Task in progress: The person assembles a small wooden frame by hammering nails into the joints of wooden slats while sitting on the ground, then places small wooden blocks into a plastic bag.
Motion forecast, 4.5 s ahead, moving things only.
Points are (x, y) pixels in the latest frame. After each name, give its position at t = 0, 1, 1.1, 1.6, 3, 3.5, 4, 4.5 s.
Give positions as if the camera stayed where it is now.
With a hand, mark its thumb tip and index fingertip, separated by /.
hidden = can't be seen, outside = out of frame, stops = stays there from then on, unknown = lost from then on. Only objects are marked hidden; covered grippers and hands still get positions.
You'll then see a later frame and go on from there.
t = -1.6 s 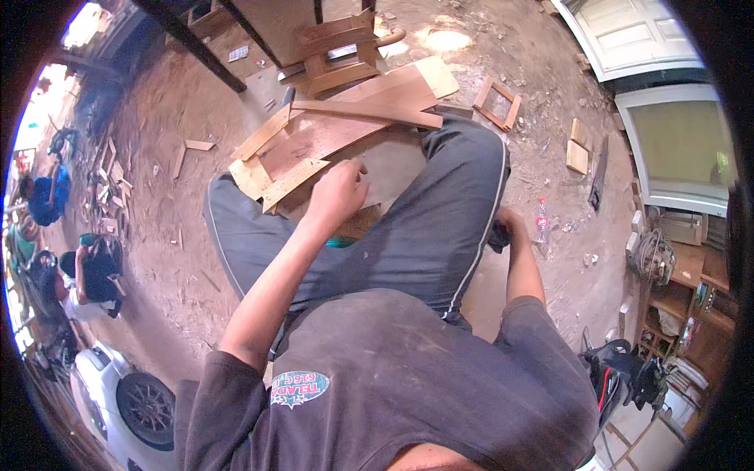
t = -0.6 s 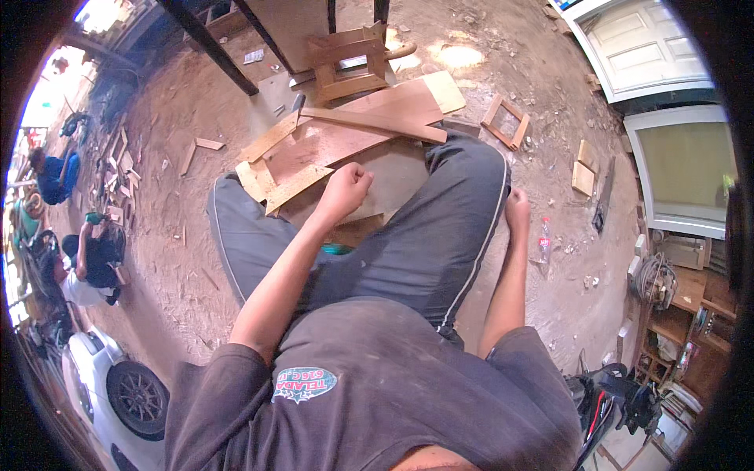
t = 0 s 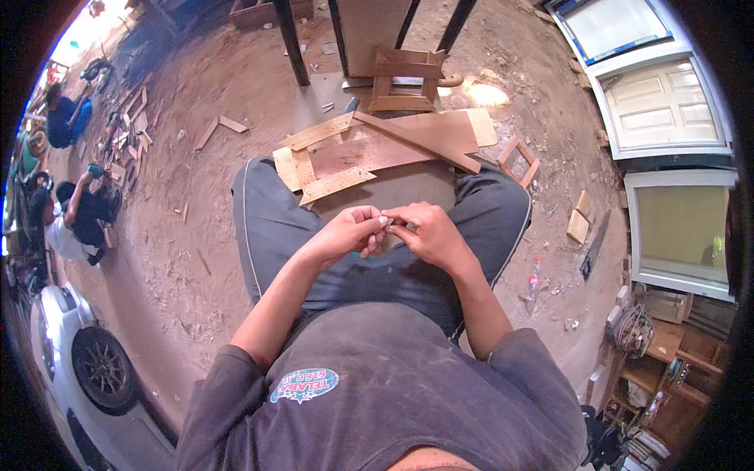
short mitred wooden slat: hidden hidden hidden (280, 128) (331, 140) (333, 136) (333, 134) (287, 136)
left hand: (382, 214)/(380, 225) (278, 140)/(278, 141) (279, 139)/(279, 141) (286, 144)/(285, 139) (319, 153)/(322, 144) (324, 156)/(329, 152) (327, 147)/(329, 142) (282, 149)/(285, 147)
right hand: (394, 228)/(389, 214) (341, 100)/(342, 99) (336, 97)/(336, 97) (381, 95)/(382, 86) (463, 177)/(464, 151) (464, 179)/(468, 152) (465, 179)/(470, 152) (455, 172)/(463, 149)

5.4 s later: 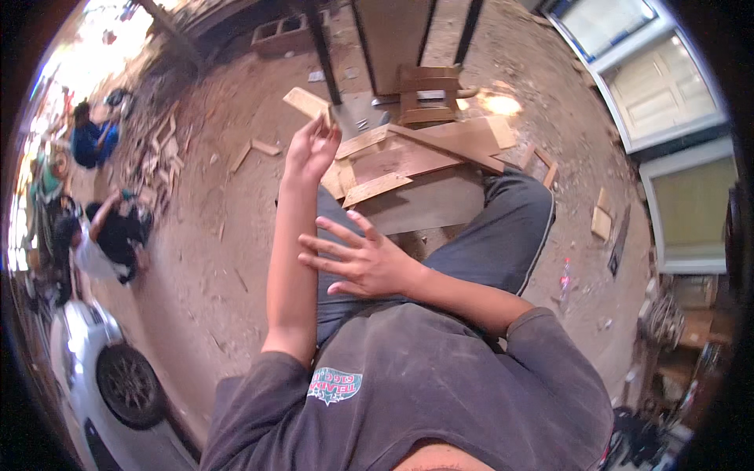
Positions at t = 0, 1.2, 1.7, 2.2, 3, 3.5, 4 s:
hammer with wooden handle: (438, 144) (438, 144) (438, 144) (438, 144) (438, 144) (433, 147) (479, 113)
short mitred wooden slat: (309, 106) (415, 163) (406, 163) (402, 158) (394, 158) stops
left hand: (316, 116)/(322, 112) (358, 154)/(335, 139) (365, 159)/(353, 142) (361, 157)/(349, 142) (326, 157)/(321, 151) (335, 156)/(328, 150) (350, 153)/(334, 141)
right hand: (330, 291)/(306, 252) (415, 164)/(418, 157) (410, 171)/(413, 167) (404, 161)/(405, 155) (405, 186)/(412, 173) (435, 152)/(444, 142) (499, 136)/(509, 130)

